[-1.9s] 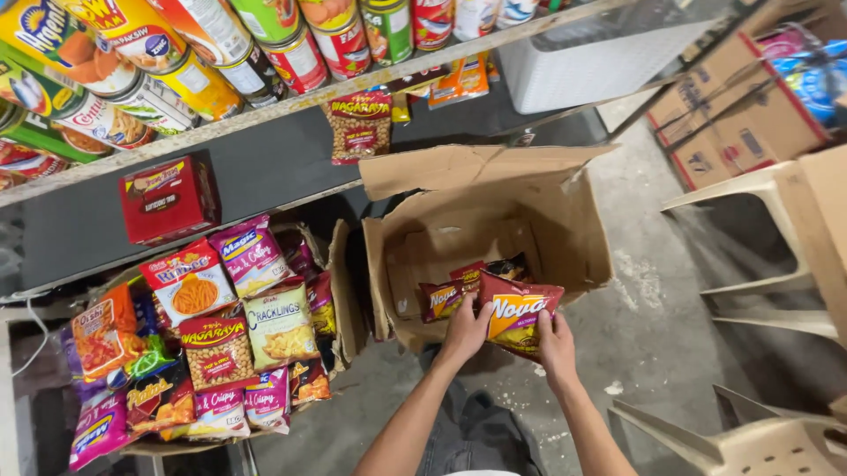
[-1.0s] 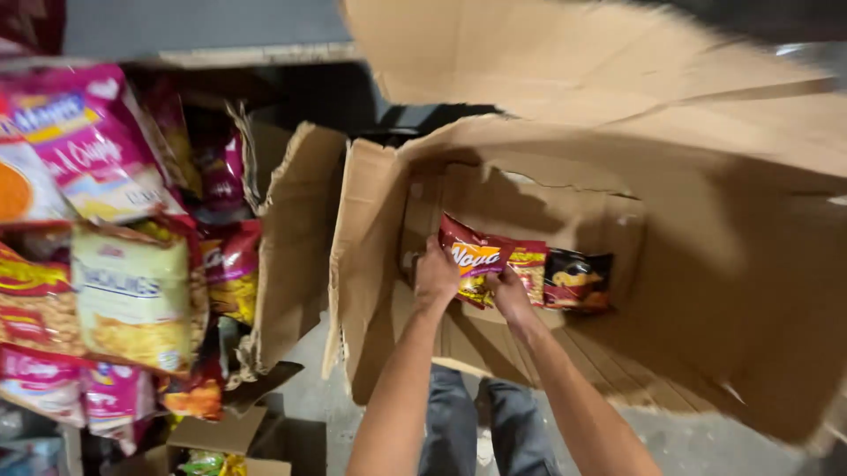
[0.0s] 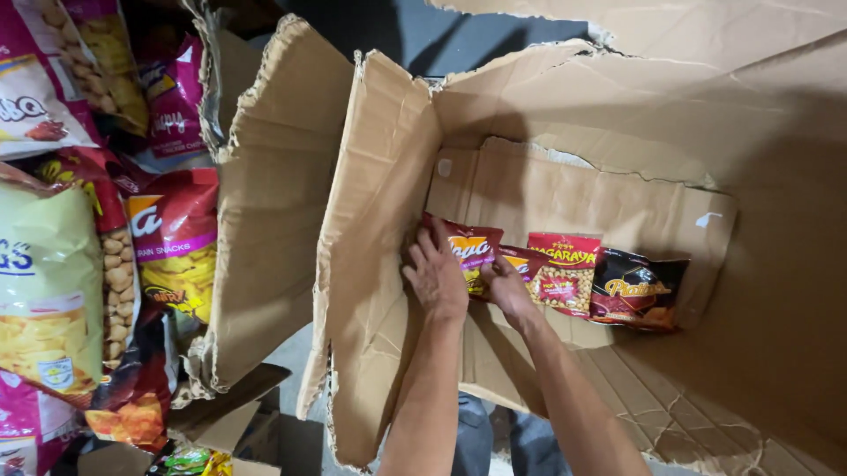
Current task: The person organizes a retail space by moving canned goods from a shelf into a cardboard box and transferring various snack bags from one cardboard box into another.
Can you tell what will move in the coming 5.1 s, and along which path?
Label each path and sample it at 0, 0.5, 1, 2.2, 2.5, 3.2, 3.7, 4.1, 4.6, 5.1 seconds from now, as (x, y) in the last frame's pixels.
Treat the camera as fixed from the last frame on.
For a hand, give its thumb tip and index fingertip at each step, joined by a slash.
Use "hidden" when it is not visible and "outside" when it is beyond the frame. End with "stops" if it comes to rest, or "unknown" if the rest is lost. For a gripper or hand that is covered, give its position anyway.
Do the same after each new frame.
maroon Nova chips bag: (468, 253) (447, 249) (453, 251) hidden hidden hidden hidden hidden hidden hidden
red Nagaraya nuts bag: (103, 258) (103, 258) (103, 258) (103, 258) (103, 258) (103, 258) (103, 258) (106, 183) (136, 190) (106, 233)
left hand: (451, 260)/(433, 219) (458, 282)/(452, 244) (472, 300)/(449, 241) outside/(191, 437) outside outside outside outside outside outside
right hand: (484, 264)/(483, 253) (484, 278)/(480, 259) (502, 302)/(493, 283) outside/(216, 422) outside outside outside outside outside/(37, 138) outside

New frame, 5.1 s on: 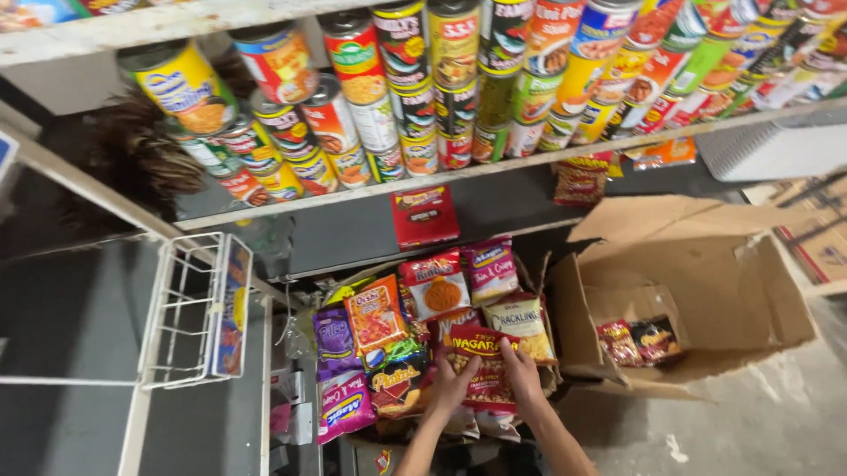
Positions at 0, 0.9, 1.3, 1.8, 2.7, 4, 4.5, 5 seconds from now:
red Nagaraya nuts bag: (482, 366) (690, 458) (743, 474) (723, 376) (634, 323) (585, 302) (635, 326) (635, 326)
left hand: (478, 360)/(448, 345) (748, 453)/(725, 447) (790, 469)/(756, 454) (758, 353)/(739, 346) (652, 310)/(638, 301) (609, 314)/(604, 298) (648, 324)/(634, 312) (736, 346)/(714, 334)
right hand: (506, 340)/(494, 343) (778, 447)/(748, 447) (845, 458)/(816, 461) (804, 357)/(786, 356) (679, 307)/(675, 304) (629, 311)/(613, 298) (653, 326)/(641, 316) (741, 329)/(720, 323)

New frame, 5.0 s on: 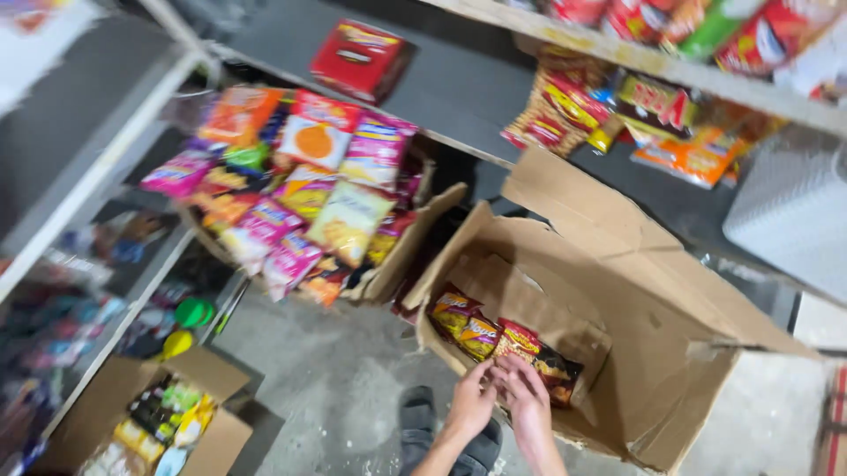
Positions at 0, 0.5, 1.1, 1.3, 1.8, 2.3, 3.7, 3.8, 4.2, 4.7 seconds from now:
pale green Cracklings bag: (349, 221) (349, 221) (349, 221) (349, 221) (350, 216) (361, 219) (462, 412) (486, 424) (549, 435) (574, 374)
left hand: (495, 384)/(493, 361) (394, 374)/(391, 353) (295, 348)/(300, 330) (296, 317)/(300, 302) (313, 219)/(311, 206) (336, 202)/(326, 193) (466, 376)/(457, 361) (492, 392)/(481, 376) (553, 398)/(540, 386) (552, 384)/(550, 334)
right hand: (515, 374)/(508, 357) (427, 369)/(418, 349) (347, 349)/(345, 334) (356, 316)/(353, 306) (387, 221)/(386, 223) (370, 201)/(380, 210) (506, 421)/(501, 412) (527, 437)/(517, 425) (576, 450)/(574, 441) (600, 384)/(598, 379)

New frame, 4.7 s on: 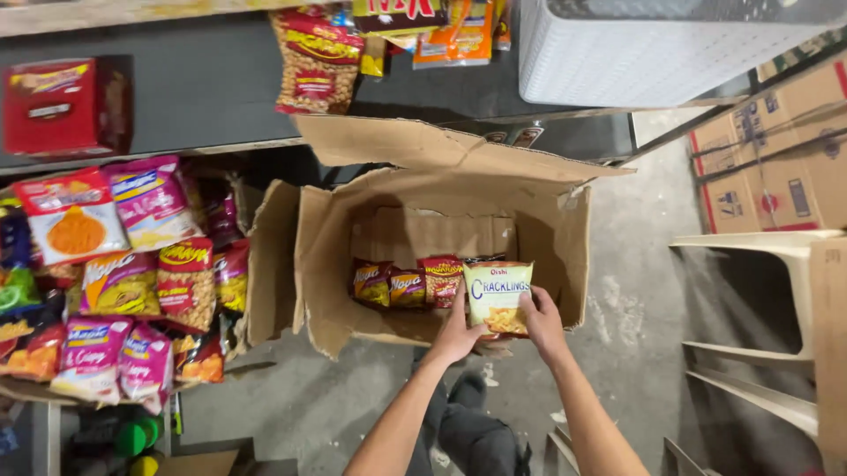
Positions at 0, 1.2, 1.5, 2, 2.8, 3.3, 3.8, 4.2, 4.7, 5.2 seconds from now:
pale green Cracklings bag: (499, 297) (470, 255) (471, 252) (498, 276) stops
left hand: (483, 323)/(459, 278) (462, 281)/(459, 245) (452, 271)/(459, 245) (470, 285)/(458, 264) (386, 400)/(385, 376) outside/(207, 470) outside/(72, 472) outside outside outside
right hand: (523, 294)/(522, 288) (485, 251)/(486, 247) (479, 268)/(481, 256) (480, 271)/(476, 264) (439, 361)/(419, 361) (261, 443)/(244, 443) (116, 434)/(107, 432) (33, 368)/(31, 367) outside/(7, 287) outside

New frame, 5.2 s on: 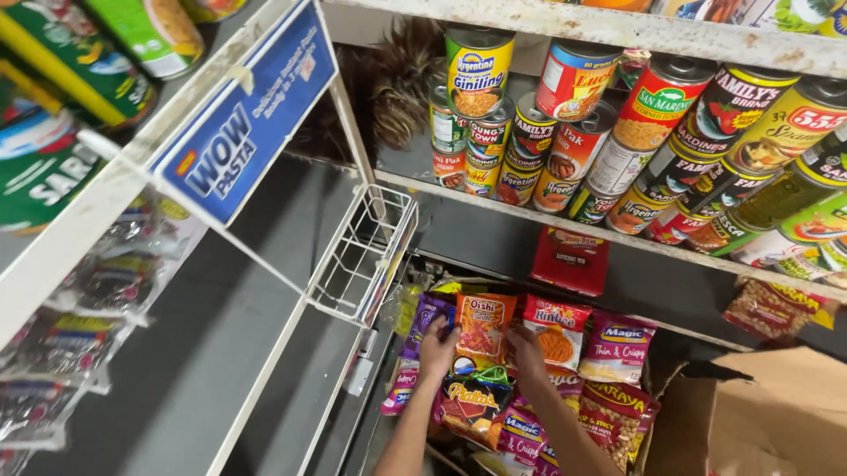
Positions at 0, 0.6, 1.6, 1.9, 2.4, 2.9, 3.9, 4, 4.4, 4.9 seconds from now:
orange Oishi crackers bag: (483, 327) (485, 339) outside outside outside outside (779, 407) (778, 403) (772, 387) (765, 367)
left hand: (458, 327)/(444, 315) (474, 318)/(463, 325) (677, 470)/(658, 459) outside outside outside (766, 424)/(750, 396) (770, 420)/(756, 393) (766, 398)/(754, 372) (748, 383)/(741, 355)
right hand: (511, 330)/(509, 325) (514, 322)/(503, 326) outside outside outside outside (798, 412)/(793, 408) (793, 406)/(789, 401) (794, 388)/(791, 382) (781, 374)/(778, 366)

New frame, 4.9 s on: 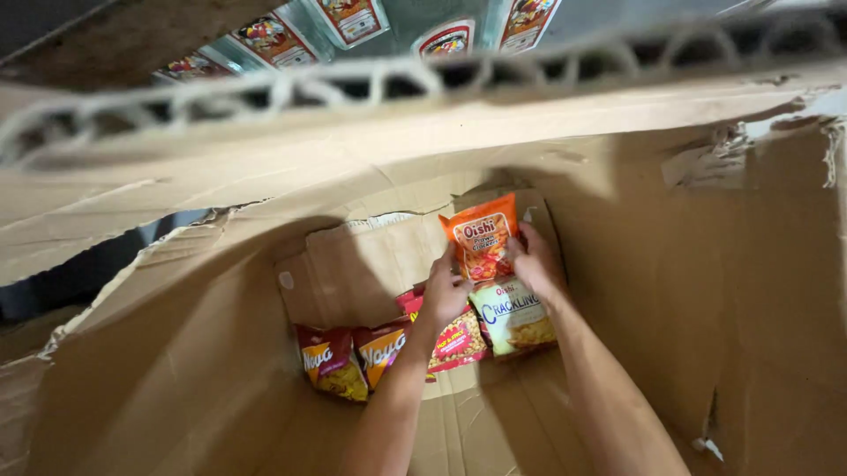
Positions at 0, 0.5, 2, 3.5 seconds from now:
orange Oishi crackers bag: (483, 239) (486, 245) (497, 265) outside
left hand: (470, 278)/(449, 237) (470, 281)/(452, 241) (468, 335)/(464, 291) outside
right hand: (509, 237)/(513, 223) (515, 244)/(518, 228) (493, 308)/(502, 282) outside

